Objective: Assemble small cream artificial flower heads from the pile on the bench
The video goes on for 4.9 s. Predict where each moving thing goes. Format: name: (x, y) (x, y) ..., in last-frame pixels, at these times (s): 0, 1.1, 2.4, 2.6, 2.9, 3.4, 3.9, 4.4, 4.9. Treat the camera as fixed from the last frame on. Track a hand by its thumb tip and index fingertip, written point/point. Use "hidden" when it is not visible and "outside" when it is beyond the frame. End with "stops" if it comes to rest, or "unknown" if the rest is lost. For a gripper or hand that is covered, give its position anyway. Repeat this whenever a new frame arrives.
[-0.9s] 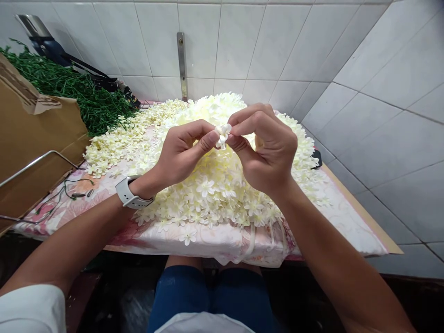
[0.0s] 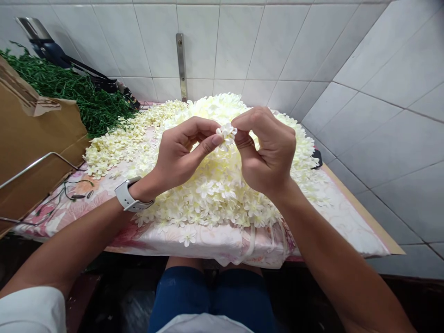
small stack of cream fabric flower petals: (227, 132) (228, 134) (217, 137) (232, 126) (239, 125) (242, 125) (244, 131) (240, 118) (249, 129)
left hand: (225, 142)/(223, 139) (220, 145)/(225, 137) (221, 140)/(217, 132) (219, 137)/(216, 129) (217, 134)/(213, 129) (218, 136)/(213, 131) (216, 136)/(214, 131) (215, 128)/(208, 125) (215, 131)/(210, 128)
right hand: (234, 128)/(230, 145) (233, 134)/(233, 148) (219, 136)/(224, 141) (235, 118)/(233, 133) (226, 132)/(242, 119) (230, 131)/(248, 123) (244, 116)/(258, 117) (233, 120)/(241, 114) (249, 109)/(251, 110)

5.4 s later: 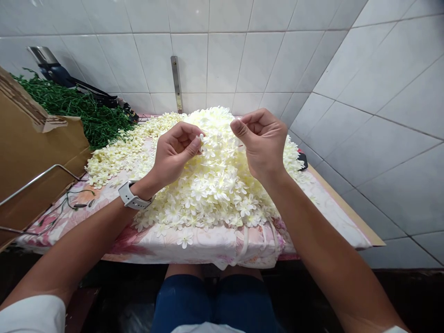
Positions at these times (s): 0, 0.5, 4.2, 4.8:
small stack of cream fabric flower petals: (237, 123) hidden (213, 143) (214, 147)
left hand: (206, 143)/(204, 139) (206, 142)/(202, 139) (214, 158)/(209, 146) (209, 151)/(215, 150)
right hand: (231, 122)/(239, 128) (233, 116)/(235, 122) (208, 152)/(218, 140) (213, 162)/(219, 144)

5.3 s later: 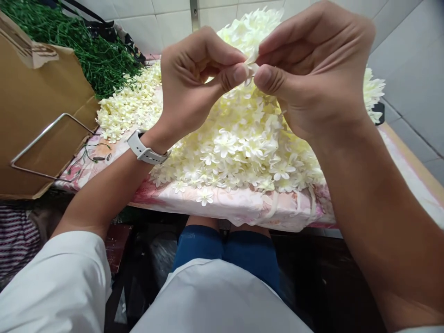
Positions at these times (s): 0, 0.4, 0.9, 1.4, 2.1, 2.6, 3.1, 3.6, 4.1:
small stack of cream fabric flower petals: (250, 65) (251, 63) (247, 68) (249, 63) (253, 55) (257, 50) (256, 53) (257, 51) (255, 47)
left hand: (241, 99)/(245, 65) (253, 89)/(243, 73) (246, 67)/(236, 81) (245, 70)/(241, 80) (245, 70)/(239, 68) (254, 64)/(244, 67) (254, 55)/(242, 73) (253, 54)/(246, 71) (250, 37)/(238, 53)
right hand: (251, 94)/(273, 47) (247, 94)/(271, 48) (252, 88)/(261, 54) (254, 71)/(267, 38) (254, 55)/(264, 44) (255, 54)/(266, 46) (250, 56)/(263, 49) (257, 50)/(267, 47) (263, 46)/(267, 47)

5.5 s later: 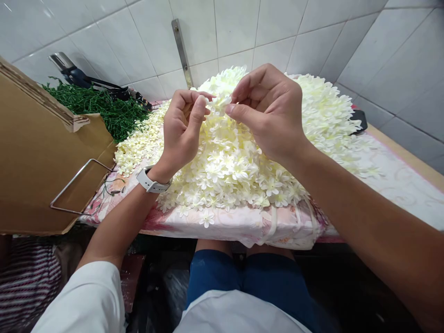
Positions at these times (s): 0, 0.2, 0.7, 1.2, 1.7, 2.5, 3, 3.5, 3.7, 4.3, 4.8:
small stack of cream fabric flower petals: (228, 105) (227, 103) (236, 95) (232, 95) (221, 105) (221, 118) (221, 120) (222, 119) (221, 117) (222, 103) (235, 95)
cream artificial flower head: (203, 99) (198, 93) (174, 82) hidden hidden hidden hidden hidden hidden hidden hidden
left hand: (207, 101)/(204, 105) (201, 95)/(199, 100) (167, 80)/(167, 85) (183, 88)/(185, 88) (216, 108)/(211, 102) (217, 117)/(214, 110) (220, 118)/(215, 114) (219, 120)/(214, 117) (217, 117)/(214, 113) (220, 111)/(218, 111) (211, 103)/(205, 109)
right hand: (216, 107)/(240, 103) (215, 106)/(240, 101) (227, 100)/(245, 93) (222, 98)/(240, 91) (214, 120)/(237, 99) (223, 134)/(237, 111) (220, 136)/(238, 112) (219, 132)/(240, 113) (219, 129)/(238, 110) (221, 111)/(241, 99) (224, 98)/(245, 91)

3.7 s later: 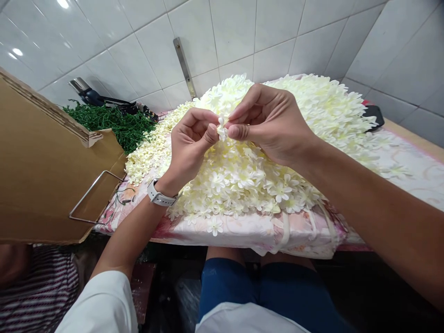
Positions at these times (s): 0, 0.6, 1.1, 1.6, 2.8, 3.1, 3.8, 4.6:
small stack of cream fabric flower petals: (223, 128) (223, 115) (235, 106) (242, 99) (225, 123) (219, 116) (221, 119) (214, 120)
cream artificial flower head: hidden hidden (215, 110) (199, 107) hidden hidden hidden hidden
left hand: (220, 128)/(217, 123) (222, 122)/(220, 122) (213, 115)/(208, 120) (200, 108)/(195, 117) (226, 128)/(220, 131) (214, 119)/(215, 121) (227, 127)/(222, 122) (221, 125)/(214, 134)
right hand: (222, 141)/(239, 120) (222, 123)/(242, 110) (225, 109)/(245, 102) (241, 99)/(236, 94) (222, 124)/(229, 135) (216, 120)/(226, 130) (214, 127)/(232, 127) (214, 118)/(218, 123)

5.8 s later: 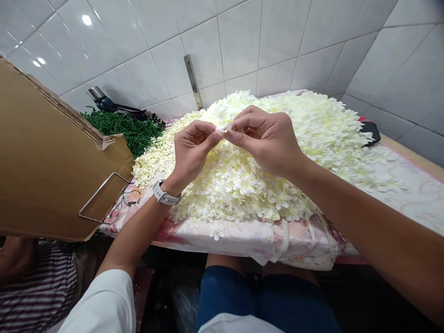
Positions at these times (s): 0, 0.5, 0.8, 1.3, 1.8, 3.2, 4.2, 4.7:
small stack of cream fabric flower petals: (223, 130) (228, 133) (233, 120) (226, 124) (233, 128) (231, 140) (228, 136) (220, 138)
left hand: (226, 135)/(217, 135) (223, 135)/(217, 134) (209, 119)/(206, 120) (227, 134)/(226, 117) (219, 130)/(219, 120) (236, 149)/(231, 139) (230, 148)/(224, 134) (222, 138)/(215, 140)
right hand: (218, 138)/(228, 139) (218, 150)/(239, 143) (229, 118)/(232, 135) (235, 130)/(224, 130) (223, 137)/(228, 119) (234, 146)/(246, 147) (218, 151)/(248, 130) (218, 148)/(232, 133)

